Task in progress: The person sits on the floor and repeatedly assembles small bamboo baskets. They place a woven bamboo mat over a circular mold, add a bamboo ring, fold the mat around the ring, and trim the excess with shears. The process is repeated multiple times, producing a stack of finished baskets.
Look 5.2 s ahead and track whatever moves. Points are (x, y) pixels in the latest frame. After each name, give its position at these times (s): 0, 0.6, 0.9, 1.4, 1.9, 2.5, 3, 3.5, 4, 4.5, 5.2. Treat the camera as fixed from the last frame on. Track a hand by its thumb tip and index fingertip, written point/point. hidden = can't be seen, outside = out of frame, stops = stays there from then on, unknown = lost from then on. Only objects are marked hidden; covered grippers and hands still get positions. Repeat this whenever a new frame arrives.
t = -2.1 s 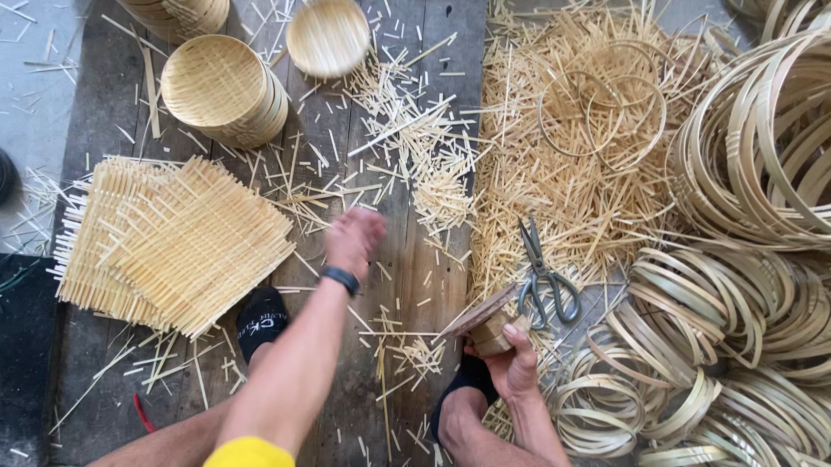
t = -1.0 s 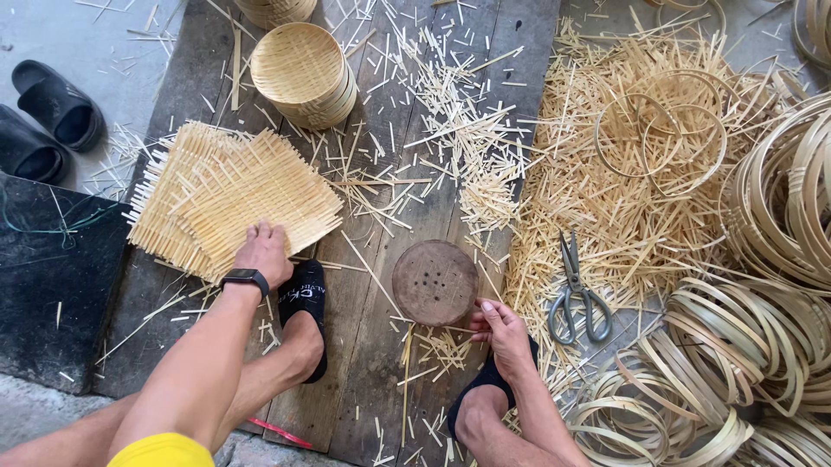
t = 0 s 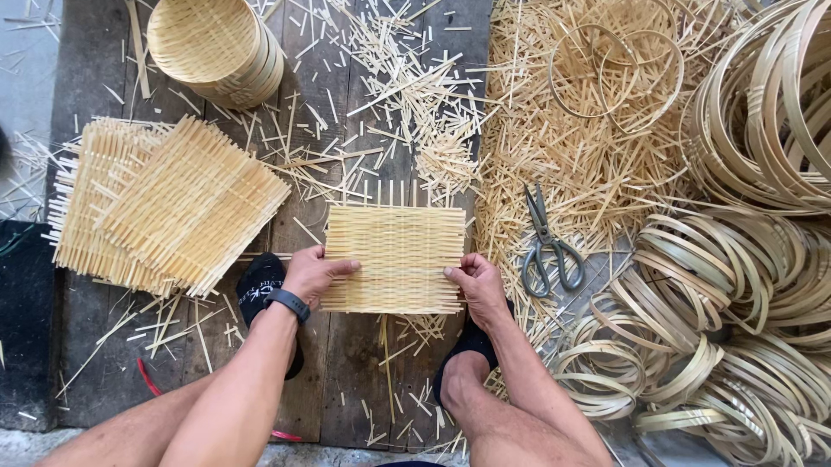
bamboo ring: hidden hidden (688, 448) (688, 448) (688, 448) (698, 443) (802, 435) (585, 391) (493, 410) (474, 354) (437, 286)
left hand: (357, 262)/(352, 252) (356, 260)/(349, 249) (355, 260)/(347, 249) (360, 255)/(351, 243) (358, 247)/(348, 232) (335, 222)/(300, 204) (392, 212)/(363, 182) (539, 296)/(544, 302) (452, 240)/(449, 310) (417, 227)/(448, 279) (400, 210)/(382, 231)
right hand: (446, 271)/(454, 264) (441, 271)/(450, 268) (440, 272)/(447, 268) (443, 266)/(448, 261) (472, 263)/(483, 252) (687, 414)/(688, 417) (813, 418)/(804, 400) (608, 329)/(621, 305) (467, 322)/(463, 307) (457, 286)/(472, 254) (524, 236)/(524, 281)

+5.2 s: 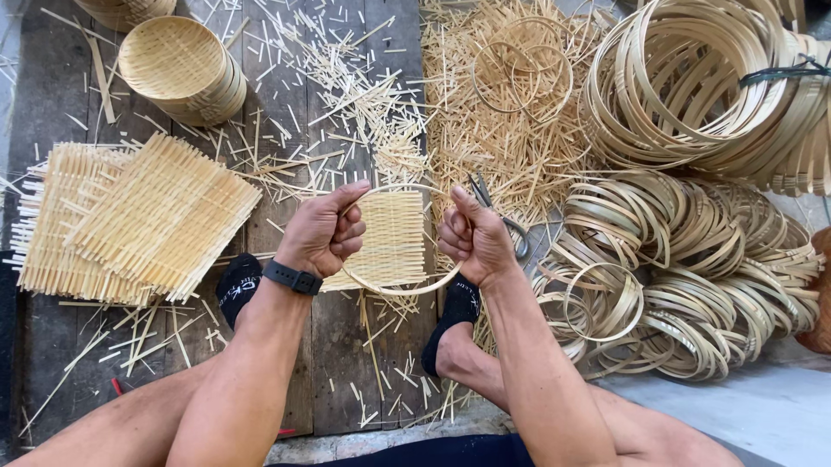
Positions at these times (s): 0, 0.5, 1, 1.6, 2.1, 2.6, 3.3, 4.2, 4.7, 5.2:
woven bamboo mat: (370, 240) (370, 240) (370, 240) (370, 240) (370, 240) (370, 240) (369, 228) (371, 228) (376, 243) (363, 206)
bamboo ring: (400, 239) (395, 246) (374, 235) (369, 242) (369, 243) (368, 242) (374, 231) (375, 231) (375, 240) hidden
left hand: (359, 185)/(346, 205) (352, 189)/(338, 211) (326, 207)/(324, 211) (328, 241)/(321, 238) (333, 240)/(323, 235) (330, 240)/(323, 235) (371, 199)/(372, 194) (370, 200)/(371, 197) (366, 196)/(363, 207) (374, 234)/(372, 225)
right hand: (462, 191)/(469, 229) (453, 193)/(466, 228) (420, 222)/(423, 217) (409, 232)/(411, 224) (411, 234)/(414, 227) (410, 235)/(412, 228) (352, 279)/(352, 222) (354, 283)/(352, 231) (380, 192)/(380, 216) (519, 202)/(535, 208)

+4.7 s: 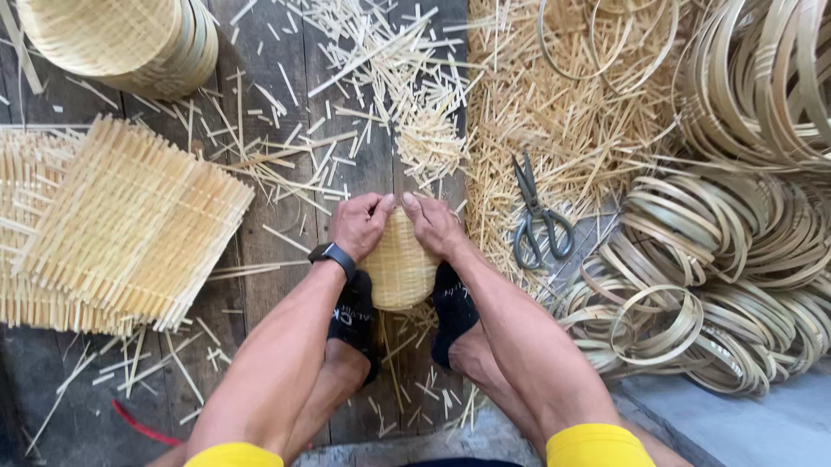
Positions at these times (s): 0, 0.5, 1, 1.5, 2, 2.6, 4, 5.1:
round wooden mold: hidden (406, 214) (391, 237) (399, 227) (396, 234) (415, 242) (432, 255) (413, 256)
woven bamboo mat: (400, 253) (388, 222) (367, 226) (383, 211) (383, 215) (411, 224) (434, 247) (414, 248)
metal shears: (536, 217) (536, 217) (523, 222) (529, 253) (474, 254) (488, 239) (483, 240) (510, 266)
left hand: (389, 194)/(385, 204) (399, 253)/(398, 244) (429, 255)/(383, 213) (423, 247)/(415, 207) (420, 260)/(416, 212) (422, 276)/(411, 208) (431, 278)/(436, 218) (434, 281)/(432, 231)
right hand: (407, 189)/(405, 213) (592, 234)/(609, 238) (519, 255)/(545, 234) (506, 273)/(513, 280) (456, 268)/(466, 281) (501, 247)/(512, 242) (495, 252)/(513, 243) (494, 284)/(513, 280)

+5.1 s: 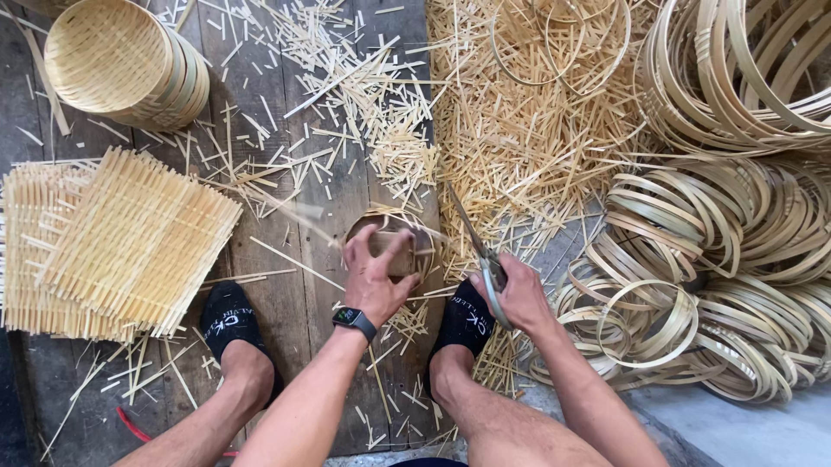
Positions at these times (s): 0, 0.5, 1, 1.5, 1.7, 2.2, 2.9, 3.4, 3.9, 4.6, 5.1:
round wooden mold: (390, 254) (401, 252) (403, 255) (395, 259) (401, 259) (397, 257) (392, 261) (407, 265) (406, 265) (398, 257) (413, 250)
woven bamboo mat: (390, 246) (402, 248) (403, 251) (395, 256) (401, 256) (398, 256) (393, 260) (408, 263) (407, 264) (399, 257) (400, 242)
metal shears: (483, 259) (473, 248) (468, 246) (470, 247) (463, 241) (461, 240) (517, 217) (521, 225) stops
left hand: (413, 278)/(405, 230) (433, 266)/(405, 224) (421, 286)/(419, 233) (410, 289)/(404, 230) (409, 293)/(414, 234) (412, 281)/(399, 226) (372, 225)/(361, 217) (399, 215)/(393, 209) (372, 261)/(365, 258) (379, 280)/(384, 277) (379, 256)/(380, 235)
right hand: (472, 278)/(494, 275) (488, 261)/(499, 256) (478, 261)/(496, 253) (490, 253)/(499, 250) (478, 257)/(495, 243) (471, 261)/(491, 238) (503, 250)/(530, 229) (438, 246)/(441, 247) (444, 261)/(446, 262) (436, 270)/(440, 273) (401, 278)/(426, 248)

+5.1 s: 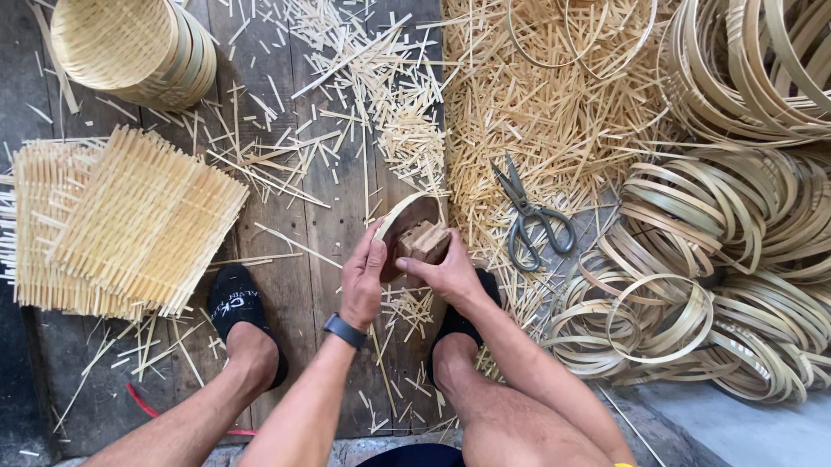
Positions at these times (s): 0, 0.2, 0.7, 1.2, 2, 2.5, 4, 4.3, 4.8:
round wooden mold: (415, 236) (416, 236) (418, 242) (481, 242) (402, 226) (383, 222) hidden hidden hidden
woven bamboo mat: (401, 227) (401, 228) (384, 227) (346, 234) hidden hidden hidden hidden hidden
woven bamboo mat: (147, 219) (147, 219) (147, 219) (147, 219) (147, 219) (142, 213) (362, 219) (360, 216) (374, 220)
left hand: (379, 241)/(381, 219) (377, 234)/(377, 217) (347, 210)/(359, 229) (306, 242)/(307, 239) (374, 226)/(382, 229) (207, 250)/(168, 218) (329, 230)/(318, 219) (324, 227)/(315, 216) (283, 213)/(244, 200)
right hand: (401, 263)/(429, 234) (401, 263)/(429, 237) (419, 255)/(431, 235) (496, 253)/(480, 237) (446, 232)/(415, 225) (435, 246)/(426, 245) (419, 228)/(425, 220) (416, 226)/(424, 218) (545, 236)/(559, 224)

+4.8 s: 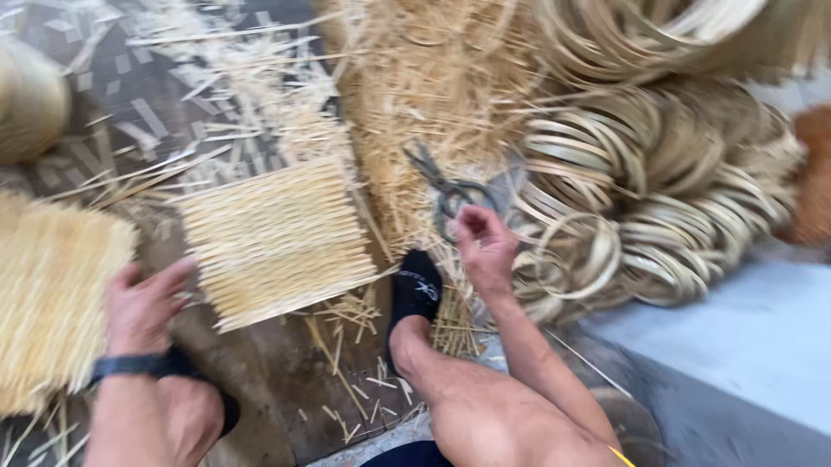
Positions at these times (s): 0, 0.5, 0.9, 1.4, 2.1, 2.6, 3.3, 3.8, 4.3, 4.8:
bamboo ring: (578, 256) (585, 258) (460, 324) (390, 383) (323, 291) (316, 305) (286, 274) (294, 262) (308, 275) (297, 243)
left hand: (188, 267)/(140, 264) (193, 249)/(151, 236) (429, 305)/(430, 268) (275, 244)/(311, 319) (241, 233)/(236, 262) (262, 242)/(270, 273) (160, 222)/(171, 269) (199, 233)/(223, 254) (216, 237)/(224, 267) (243, 252)/(233, 243)
right hand: (454, 225)/(464, 210) (542, 260)/(545, 259) (481, 288)/(471, 260) (343, 335)/(326, 332) (377, 219)/(393, 258) (357, 230)/(380, 270) (373, 219)/(351, 267) (367, 208)/(347, 217) (347, 208)/(350, 233) (338, 216)/(340, 208)

